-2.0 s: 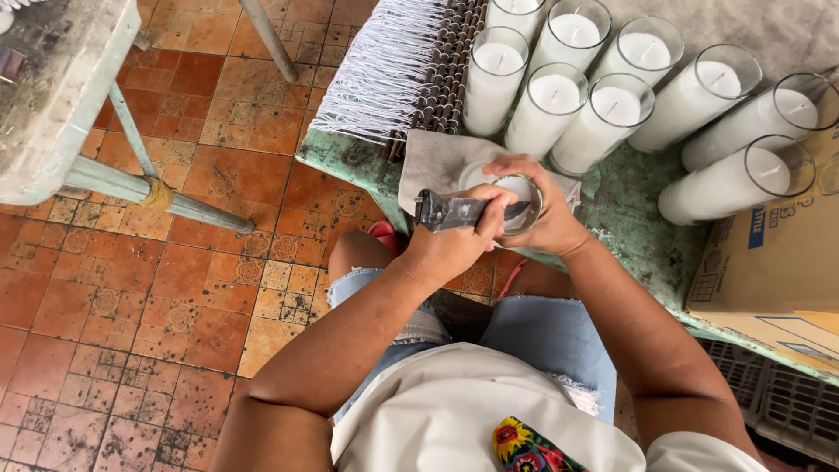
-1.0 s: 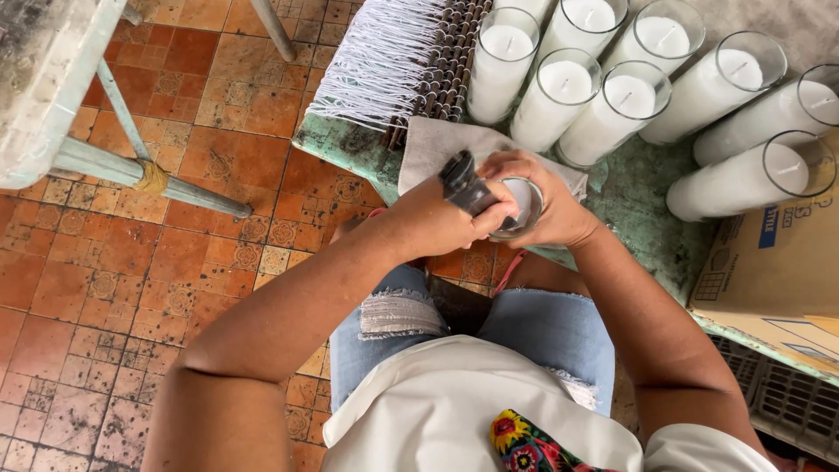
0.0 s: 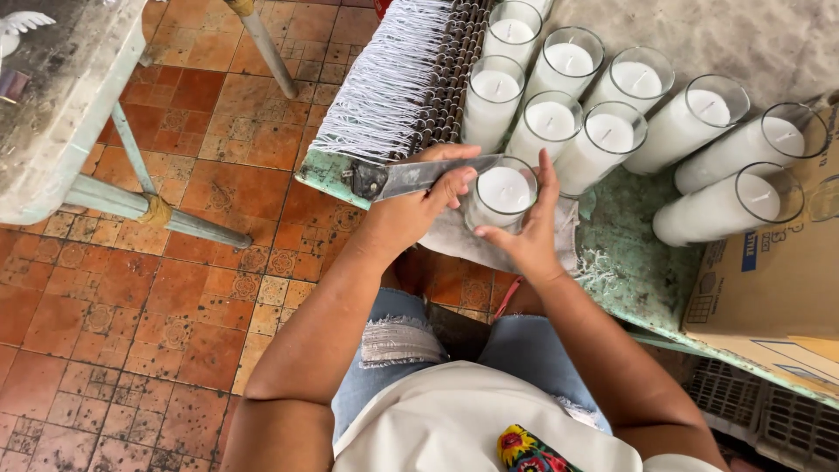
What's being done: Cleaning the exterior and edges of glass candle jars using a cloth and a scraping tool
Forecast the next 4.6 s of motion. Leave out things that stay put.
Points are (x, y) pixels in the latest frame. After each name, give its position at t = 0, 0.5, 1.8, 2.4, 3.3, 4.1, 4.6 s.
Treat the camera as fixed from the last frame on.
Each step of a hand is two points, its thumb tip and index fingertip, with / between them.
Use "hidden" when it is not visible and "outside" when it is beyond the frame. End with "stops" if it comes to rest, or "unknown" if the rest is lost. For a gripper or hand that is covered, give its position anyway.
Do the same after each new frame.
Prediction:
knife with dark taped handle: (422, 176) (439, 182) (452, 175) (461, 177) (434, 169) (480, 195) (434, 188)
glass jar with white candle: (498, 198) (499, 198) (497, 199) (499, 200) (501, 198) (527, 189) (510, 202)
left hand: (475, 174)/(477, 151) (489, 180)/(496, 159) (500, 189)/(505, 175) (502, 189)/(506, 177) (486, 175)/(491, 162) (544, 208)/(559, 194) (486, 188)/(493, 175)
right hand: (471, 231)/(546, 150) (485, 232)/(518, 165) (471, 226)/(518, 169) (480, 234)/(508, 169) (475, 227)/(512, 160) (595, 242)/(599, 237) (577, 258)/(575, 242)

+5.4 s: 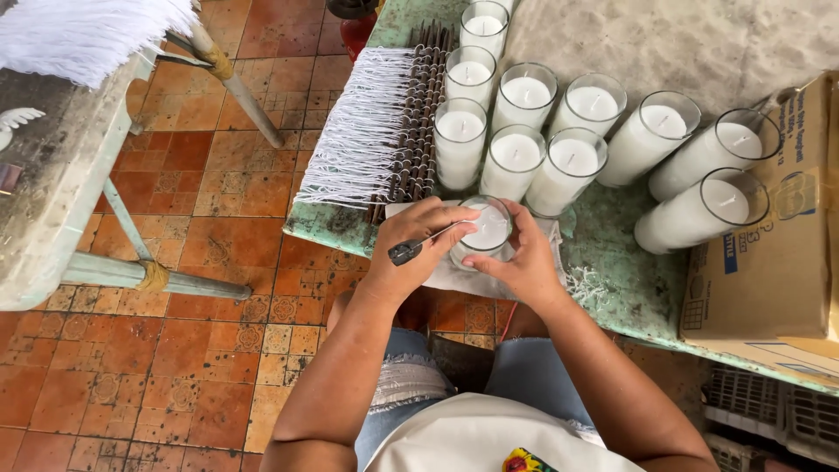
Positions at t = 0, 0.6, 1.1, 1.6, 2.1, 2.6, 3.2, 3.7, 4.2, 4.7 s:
knife with dark taped handle: (426, 240) (411, 231) (431, 266) (422, 232) (421, 241) (428, 225) (405, 232) (400, 259) (401, 217) (393, 244)
left hand: (468, 226)/(475, 216) (462, 222)/(466, 210) (495, 271)/(507, 256) (464, 224)/(467, 211) (463, 221)/(470, 210) (474, 223)/(479, 213) (456, 230)/(463, 216) (478, 252)/(487, 237) (457, 212)/(462, 201) (422, 229)/(435, 218)
right hand: (459, 264)/(496, 204) (459, 265)/(494, 203) (528, 271)/(533, 261) (593, 287)/(603, 280) (468, 272)/(510, 202) (462, 263)/(503, 205) (473, 271)/(524, 202) (584, 267)/(581, 261) (575, 278)/(575, 245) (449, 260)/(489, 202)

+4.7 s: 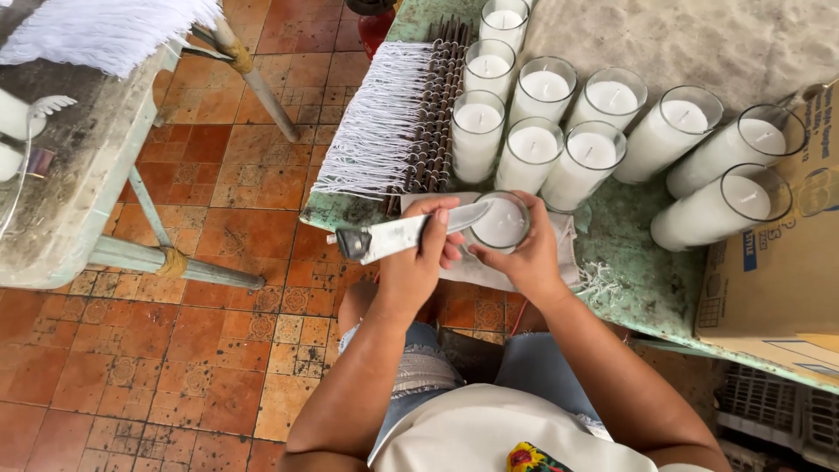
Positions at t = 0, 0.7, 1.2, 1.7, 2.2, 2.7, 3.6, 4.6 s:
knife with dark taped handle: (413, 231) (450, 255) stops
glass jar with white candle: (497, 224) (507, 239) (500, 242) (494, 241) (489, 243) (487, 248) (482, 239) (478, 244)
left hand: (443, 216)/(456, 206) (480, 234)/(494, 223) (476, 235)/(491, 224) (482, 239)/(497, 236) (486, 246)/(495, 247) (487, 248)/(495, 246) (475, 232)/(491, 228) (480, 241)/(491, 240)
right hand: (467, 250)/(509, 193) (472, 262)/(531, 209) (469, 262)/(522, 214) (471, 269)/(515, 216) (468, 275)/(499, 216) (472, 284)/(490, 221) (465, 270)/(498, 200) (467, 282)/(484, 211)

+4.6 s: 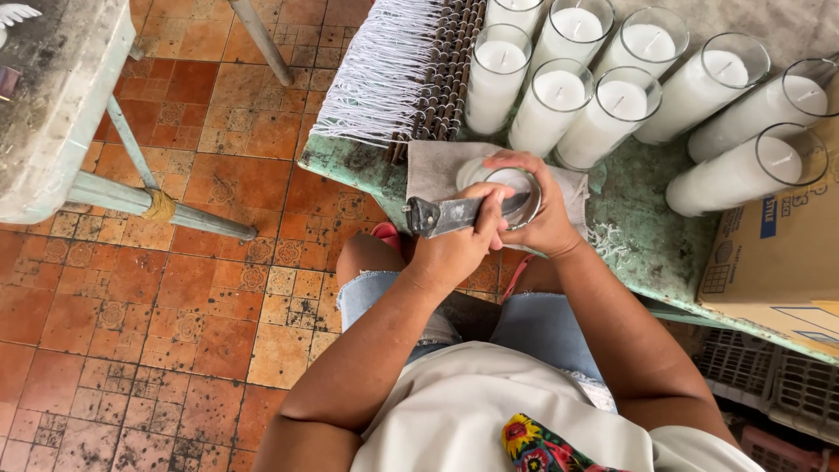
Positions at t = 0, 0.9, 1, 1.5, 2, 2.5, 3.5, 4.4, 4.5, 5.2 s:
knife with dark taped handle: (461, 212) (458, 208) (457, 211) (465, 215) (461, 208) (429, 161) (429, 191) (435, 181) (435, 186) (416, 151)
glass jar with white candle: (502, 193) (506, 187) (505, 188) (505, 186) (499, 192) (502, 180) (489, 172) (491, 174) (493, 173) (494, 167)
left hand: (494, 194)/(506, 194) (491, 179)/(507, 174) (490, 182)/(506, 178) (502, 195)/(513, 192) (499, 205)/(505, 203) (477, 166)/(487, 139) (473, 166)/(482, 153) (480, 165)/(490, 155) (481, 167)/(491, 157) (477, 152)/(486, 138)
right hand: (478, 238)/(501, 161) (480, 220)/(518, 153) (480, 224)/(518, 154) (479, 232)/(512, 156) (480, 235)/(493, 167) (469, 215)/(501, 137) (453, 201)/(491, 133) (457, 205)/(487, 133) (457, 205)/(488, 132) (484, 201)/(476, 132)

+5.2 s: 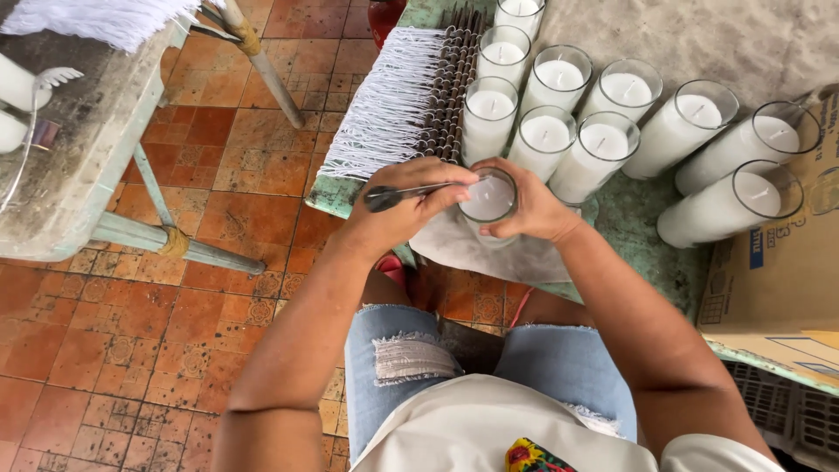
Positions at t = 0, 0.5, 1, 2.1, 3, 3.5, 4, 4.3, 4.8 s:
knife with dark taped handle: (413, 191) (428, 190) (443, 179) (459, 154) (469, 160) (468, 170) (408, 206) (381, 280) (396, 296)
glass jar with white candle: (489, 203) (470, 207) (470, 210) (471, 204) (473, 204) (471, 210) (477, 216) (476, 232) (480, 230)
left hand: (468, 192)/(477, 179) (461, 196)/(445, 188) (470, 182)/(438, 187) (470, 177)/(430, 179) (469, 181)/(441, 184) (468, 181)/(442, 186) (448, 202)/(455, 196) (419, 253)/(428, 241) (424, 269)/(425, 259)
right hand: (480, 235)/(471, 171) (469, 242)/(449, 187) (465, 239)/(452, 190) (461, 233)/(448, 180) (459, 231)/(455, 179) (457, 233)/(451, 178) (474, 252)/(457, 185) (468, 276)/(433, 224) (473, 281)/(438, 241)

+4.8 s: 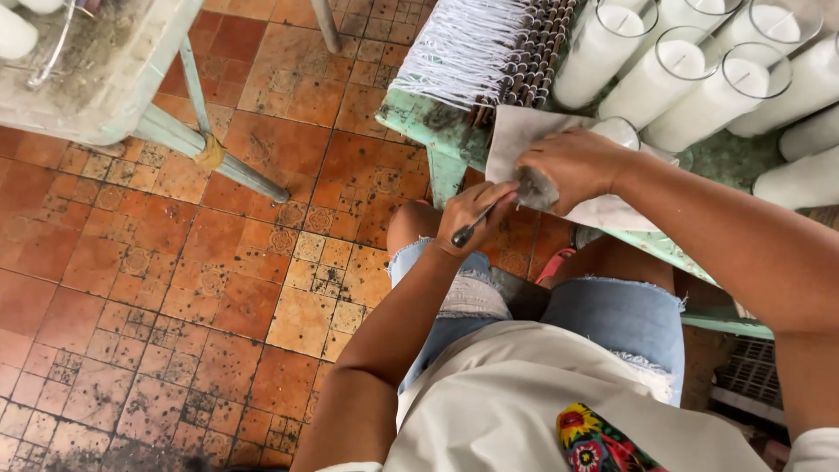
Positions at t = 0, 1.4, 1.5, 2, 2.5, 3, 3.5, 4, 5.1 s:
knife with dark taped handle: (477, 222) (537, 170) (548, 161) (615, 182) (581, 115) (590, 151) (547, 122) (471, 216) (490, 220)
glass jar with white candle: (574, 163) (733, 243) (748, 255) (772, 280) (705, 239) (648, 179) (589, 169) (570, 166) (572, 164)
small grey cloth: (557, 173) (557, 173) (557, 173) (571, 151) (552, 173) stops
left hand: (512, 195)/(516, 185) (552, 149)/(563, 155) (579, 151)/(588, 156) (589, 193)/(590, 189) (604, 119)/(622, 116) (648, 155)/(660, 143) (593, 134)/(598, 128) (511, 193)/(517, 186) (514, 197)/(526, 189)
right hand: (557, 217)/(521, 171) (753, 217)/(707, 204) (774, 227)/(708, 205) (760, 242)/(727, 214) (767, 225)/(747, 196) (617, 217)/(655, 141) (578, 207)/(572, 134) (562, 215)/(529, 175) (559, 215)/(522, 171)

